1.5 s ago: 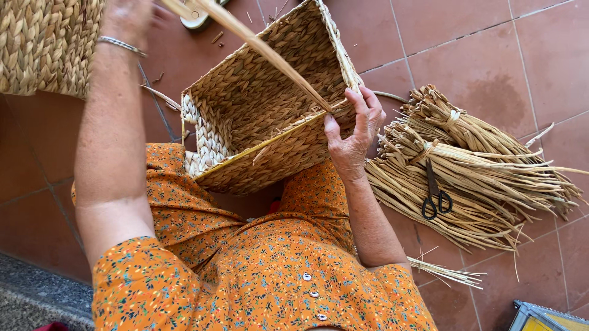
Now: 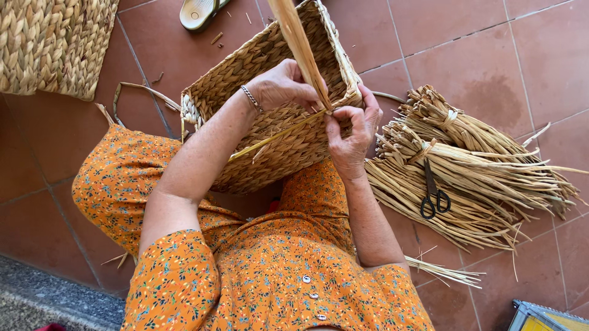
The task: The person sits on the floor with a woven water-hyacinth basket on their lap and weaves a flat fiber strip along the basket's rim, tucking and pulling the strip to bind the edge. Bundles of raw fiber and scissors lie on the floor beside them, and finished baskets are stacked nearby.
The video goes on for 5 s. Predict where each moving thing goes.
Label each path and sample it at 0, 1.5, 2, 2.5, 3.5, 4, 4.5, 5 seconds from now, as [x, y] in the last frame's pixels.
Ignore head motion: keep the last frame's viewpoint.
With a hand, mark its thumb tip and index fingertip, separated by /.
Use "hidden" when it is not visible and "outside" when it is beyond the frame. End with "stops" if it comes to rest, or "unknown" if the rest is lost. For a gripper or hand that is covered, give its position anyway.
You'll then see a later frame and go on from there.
flat fiber strip: [299, 44] [340, 153] [330, 133] [340, 128] [340, 110] [335, 100] [344, 114] [281, 75]
left hand: [319, 99]/[324, 92] [326, 111]/[327, 105] [333, 113]/[328, 110] [346, 104]/[336, 101] [291, 113]/[285, 113] [303, 96]/[294, 56] [321, 71]/[320, 56] [275, 40]/[281, 44]
right hand: [327, 117]/[338, 114] [350, 197]/[357, 182] [325, 140]/[329, 147] [334, 148]/[337, 156] [352, 98]/[350, 90] [341, 127]/[342, 138] [365, 120]/[347, 134] [317, 65]/[325, 33]

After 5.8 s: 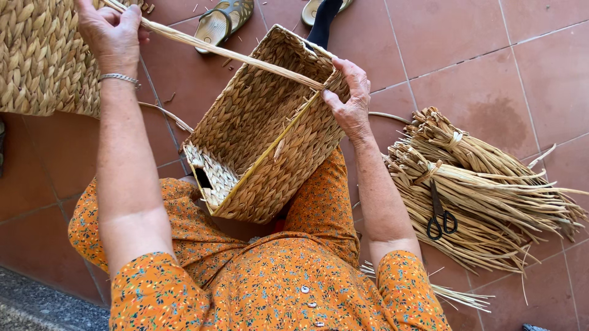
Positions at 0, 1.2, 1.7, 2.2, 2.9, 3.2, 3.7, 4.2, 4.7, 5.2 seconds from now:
flat fiber strip: [216, 50] [272, 40] [288, 38] [288, 39] [336, 113] [344, 149] [338, 139] [329, 119] [314, 130] [278, 108]
left hand: [135, 12]/outside [313, 83]/[311, 72] [319, 85]/[318, 76] [317, 79]/[317, 74] [320, 94]/[314, 92] [319, 91]/[313, 92] [318, 91]/[317, 87] [320, 95]/[315, 96] [321, 102]/[313, 97] [291, 71]/[295, 77]
right hand: [326, 95]/[336, 61] [325, 93]/[337, 61] [324, 91]/[349, 62] [324, 94]/[335, 89] [359, 161]/[359, 163] [369, 215]/[375, 219] [346, 160]/[351, 142] [326, 136]/[334, 150] [317, 147]/[317, 153] [323, 85]/[345, 49]

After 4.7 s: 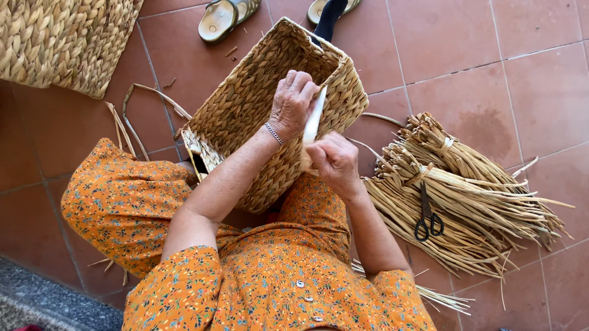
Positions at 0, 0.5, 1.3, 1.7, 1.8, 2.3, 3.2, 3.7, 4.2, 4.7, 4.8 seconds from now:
flat fiber strip: [313, 124] [278, 101] [242, 56] [266, 59] [275, 56] [288, 58] [293, 49] [322, 47] [334, 134] [334, 143] [334, 139]
left hand: [321, 97]/[314, 92] [294, 66]/[297, 72] [161, 18]/[139, 8] [167, 26]/[175, 33] [185, 30]/[202, 40] [310, 85]/[309, 77] [316, 85]/[316, 82] [320, 84]/[316, 84] [317, 94]/[313, 86] [314, 92]/[310, 93] [315, 92]/[309, 94]
right hand: [315, 139]/[315, 146] [324, 81]/[348, 48] [323, 98]/[353, 52] [323, 98]/[355, 51] [324, 99]/[355, 51] [323, 100]/[355, 53] [322, 98]/[359, 59] [328, 102]/[332, 106] [357, 187]/[359, 191] [347, 162]/[349, 147] [337, 137]/[340, 128]

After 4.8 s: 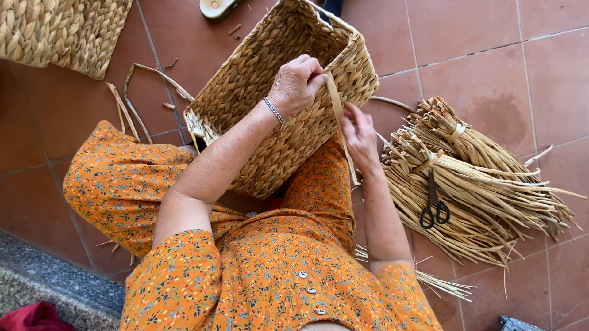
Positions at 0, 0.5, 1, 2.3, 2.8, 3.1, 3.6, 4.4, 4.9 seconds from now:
flat fiber strip: [341, 124] [328, 99] [350, 157] stops
left hand: [322, 74]/[316, 76] [327, 74]/[321, 75] [275, 109]/[277, 107] [283, 125]/[286, 119] [286, 121]/[291, 118] [284, 118]/[285, 120] [273, 126]/[279, 123] [272, 121]/[279, 115] [272, 122]/[277, 117]
right hand: [344, 122]/[346, 112] [322, 116]/[327, 129] [311, 125]/[313, 112] [287, 122]/[294, 119] [290, 119]/[301, 109] [300, 128]/[307, 119] [283, 128]/[295, 124] [282, 125]/[294, 124] [283, 122]/[295, 120]

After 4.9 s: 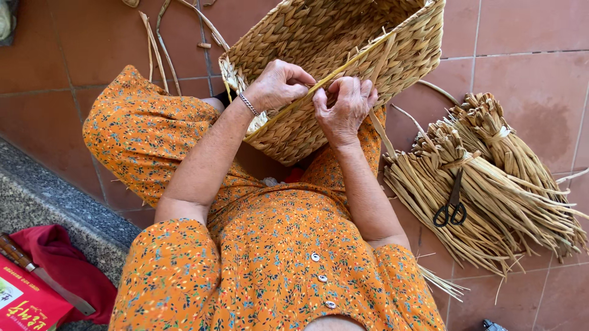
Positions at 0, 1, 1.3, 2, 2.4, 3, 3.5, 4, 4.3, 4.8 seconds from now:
flat fiber strip: [377, 120] [379, 84] [378, 84] [303, 52] outside outside outside outside outside [345, 4]
left hand: [308, 88]/[314, 83] [376, 46]/[380, 26] [375, 47]/[371, 45] [352, 17]/[362, 22] outside outside [331, 1]/[336, 14] [367, 45]/[365, 35] [370, 46]/[366, 32] [365, 42]/[366, 35]
right hand: [320, 89]/[334, 90] [373, 102]/[372, 112] [371, 108]/[371, 119] [391, 34]/[411, 5] [379, 46]/[397, 15] [370, 55]/[402, 12] [372, 56]/[408, 11] [371, 56]/[407, 11] [373, 58]/[407, 11] [377, 61]/[414, 23]

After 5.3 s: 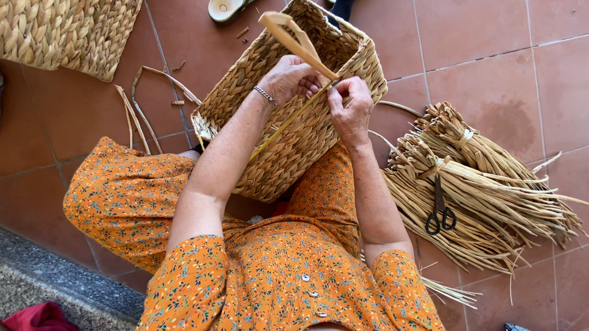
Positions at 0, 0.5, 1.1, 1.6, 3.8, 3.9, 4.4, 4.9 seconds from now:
flat fiber strip: [293, 39] [341, 109] [344, 129] [332, 105] [254, 38] [262, 36] [296, 55] [310, 46]
left hand: [320, 72]/[321, 73] [322, 75]/[322, 73] [324, 81]/[324, 76] [322, 89]/[319, 89] outside [202, 6]/[215, 19] [317, 81]/[316, 72] [325, 83]/[323, 72]
right hand: [333, 88]/[338, 92] [370, 156]/[369, 157] [368, 167]/[373, 154] [330, 118]/[335, 129] [329, 89]/[328, 74] [329, 89]/[329, 73] [326, 90]/[329, 71] [327, 89]/[333, 86]

